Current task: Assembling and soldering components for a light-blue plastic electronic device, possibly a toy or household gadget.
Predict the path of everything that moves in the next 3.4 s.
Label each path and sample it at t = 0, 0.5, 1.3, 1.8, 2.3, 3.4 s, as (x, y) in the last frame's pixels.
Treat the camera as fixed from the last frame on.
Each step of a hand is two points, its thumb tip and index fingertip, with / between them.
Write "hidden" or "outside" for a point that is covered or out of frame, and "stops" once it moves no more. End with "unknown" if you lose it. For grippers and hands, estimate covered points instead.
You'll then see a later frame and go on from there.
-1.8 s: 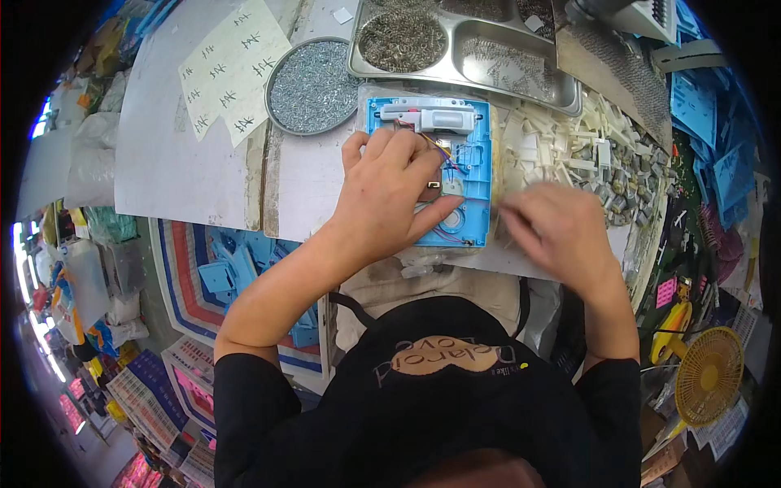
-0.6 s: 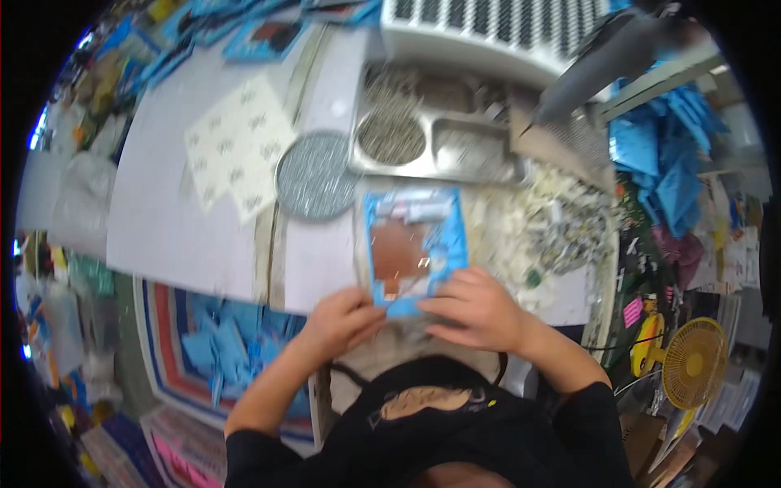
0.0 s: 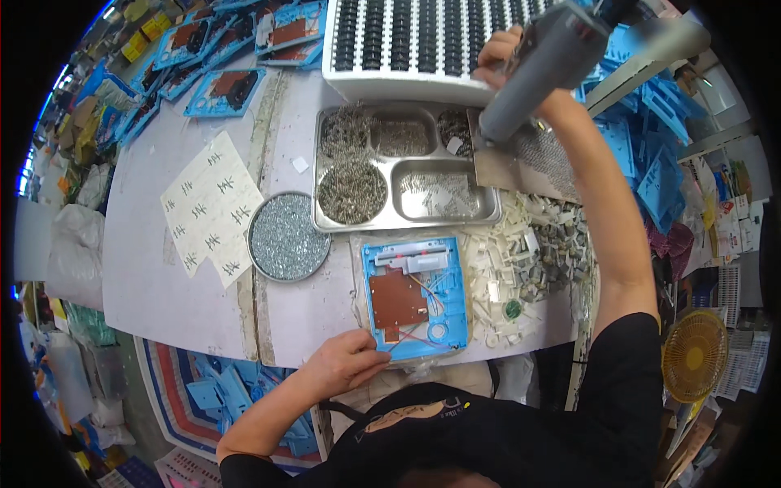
small round black speaker: hidden (448, 321) (435, 331) stops
white plastic slider with stem: hidden hidden hidden hidden (556, 266) (481, 293)
left hand: (382, 367)/(386, 359) (382, 362)/(384, 352) (373, 366)/(379, 355) (375, 365)/(382, 346) (431, 182)/(426, 177) (430, 300)/(429, 289)
right hand: (484, 75)/(485, 67) (462, 321)/(459, 310) (443, 335)/(437, 325) (523, 284)/(523, 270) (559, 266)/(565, 260) (484, 307)/(494, 281)

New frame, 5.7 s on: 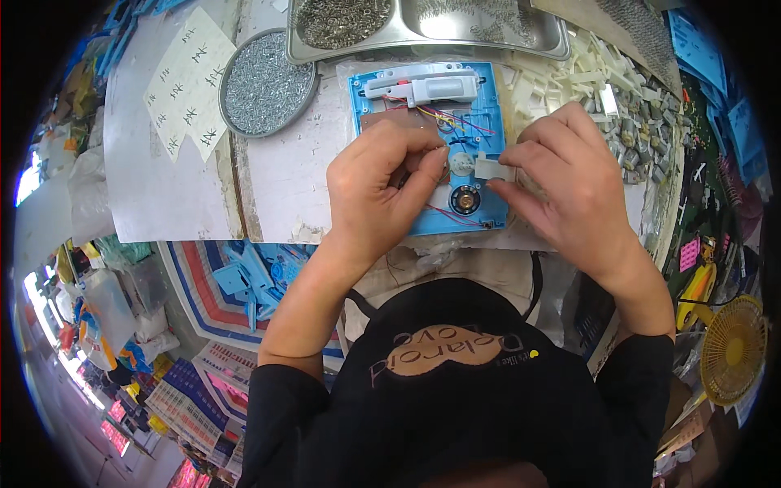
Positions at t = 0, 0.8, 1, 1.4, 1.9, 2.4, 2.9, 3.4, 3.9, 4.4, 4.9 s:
white plastic slider with stem: (492, 170) (474, 169) (468, 165) (479, 163) stops
small silver motor: hidden hidden hidden hidden (599, 188) (625, 196) (659, 178) (653, 193) (582, 189) (579, 198) (515, 211)
left hand: (438, 151)/(435, 147) (443, 154)/(438, 149) (439, 154)/(434, 149) (414, 152)/(413, 149) (568, 192)/(582, 171) (595, 192)/(611, 187) (629, 115)/(623, 104) (621, 33)/(617, 22) (557, 170)/(570, 156) (497, 240)/(509, 214) (492, 240)/(494, 201)
right hand: (509, 187)/(516, 163) (488, 188)/(494, 159) (484, 179)/(493, 158) (592, 165)/(602, 143) (612, 203)/(615, 170) (615, 212)/(631, 171) (649, 182)/(667, 157) (639, 208)/(654, 172) (590, 203)/(583, 170) (571, 228)/(569, 178) (517, 240)/(501, 188)

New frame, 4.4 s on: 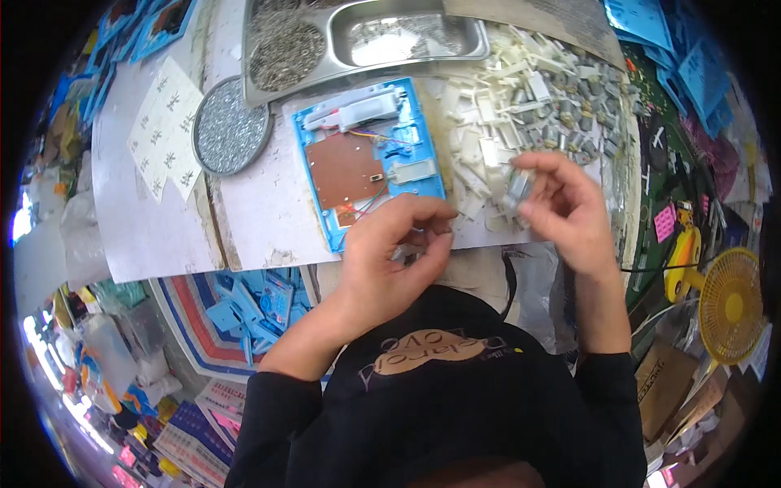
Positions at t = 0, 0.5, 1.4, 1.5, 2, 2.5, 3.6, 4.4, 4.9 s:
small silver motor: (520, 185) (456, 208) (442, 232) (442, 231) (439, 228) (460, 210) (429, 129) (420, 134) (415, 135)
small white plastic motor fitting: hidden (448, 229) (430, 243) (429, 244) (425, 231) (444, 213) (411, 137) (399, 141) (395, 141)
left hand: (442, 239)/(446, 212) (438, 239)/(430, 202) (418, 241)/(413, 232) (416, 241)/(411, 233) (416, 235)/(409, 226) (363, 198)/(354, 177) (356, 168)/(351, 151) (384, 202)/(387, 188) (368, 201)/(372, 184)
right hand: (516, 215)/(506, 168) (459, 235)/(439, 190) (451, 253)/(445, 234) (450, 252)/(445, 234) (451, 244)/(440, 233) (474, 219)/(467, 205) (443, 141)/(433, 116) (429, 147)/(421, 123) (429, 136)/(419, 112)

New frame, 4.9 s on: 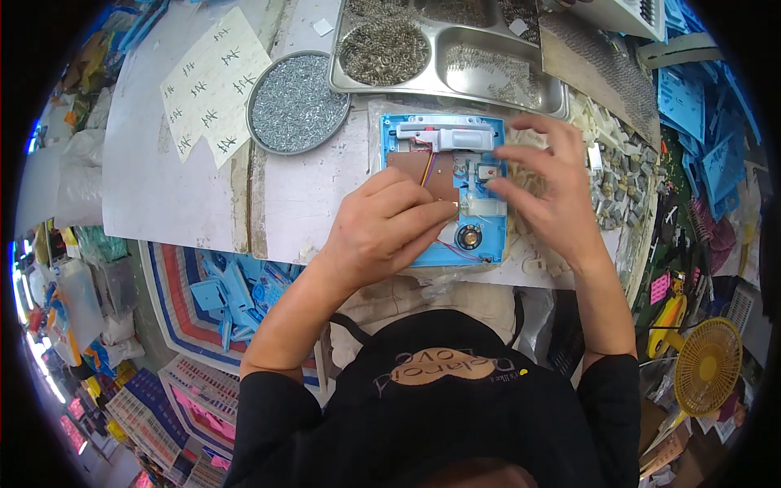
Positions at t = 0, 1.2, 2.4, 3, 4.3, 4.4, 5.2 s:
black-handled soldering iron: hidden hidden hidden (691, 250) (558, 261) stops
left hand: (433, 224)/(449, 210) (449, 166)/(458, 154) (468, 179)/(474, 169) (468, 180)/(474, 174) (474, 183)/(479, 176) stops
right hand: (504, 179)/(504, 155) (473, 169)/(479, 158) (650, 285)/(655, 271) (697, 282)/(694, 274) (539, 251)/(557, 231) stops

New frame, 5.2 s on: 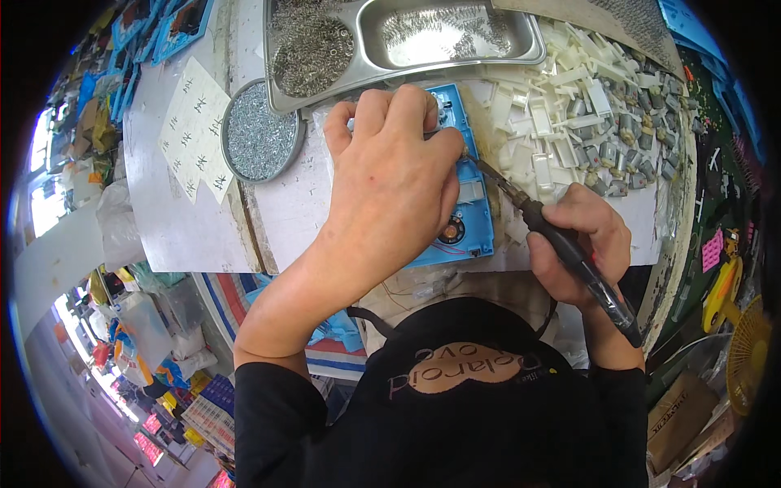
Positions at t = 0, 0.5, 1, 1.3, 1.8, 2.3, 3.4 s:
black-handled soldering iron: (560, 244) (568, 243) (572, 241) (575, 234) (571, 228) (563, 227) (572, 221)
left hand: (442, 167)/(448, 154) (438, 164)/(445, 154) (429, 169)/(431, 155) (432, 160)/(437, 150) (440, 158)/(451, 143) stops
right hand: (530, 233)/(549, 208) (536, 233)/(557, 208) (542, 232)/(565, 206) (546, 224)/(570, 201) (541, 220)/(565, 193) (532, 219)/(549, 191) (540, 213)/(559, 187)

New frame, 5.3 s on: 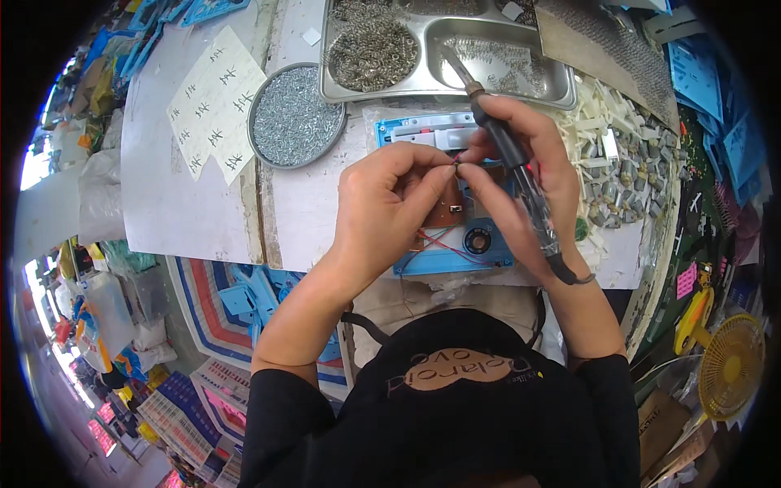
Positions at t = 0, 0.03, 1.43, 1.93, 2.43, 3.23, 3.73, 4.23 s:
black-handled soldering iron: (510, 151) (509, 150) (568, 226) (536, 230) (539, 233) (541, 221) (543, 218) (567, 236)
left hand: (445, 172)/(444, 169) (446, 173)/(444, 169) (443, 168)/(433, 167) (437, 163)/(428, 160) stops
right hand: (468, 167)/(480, 106) (468, 168)/(479, 106) (545, 228)/(567, 196) (512, 231)/(525, 206) (518, 229)/(525, 212) (519, 216)/(522, 192) (519, 215)/(524, 189) (546, 236)/(560, 211)

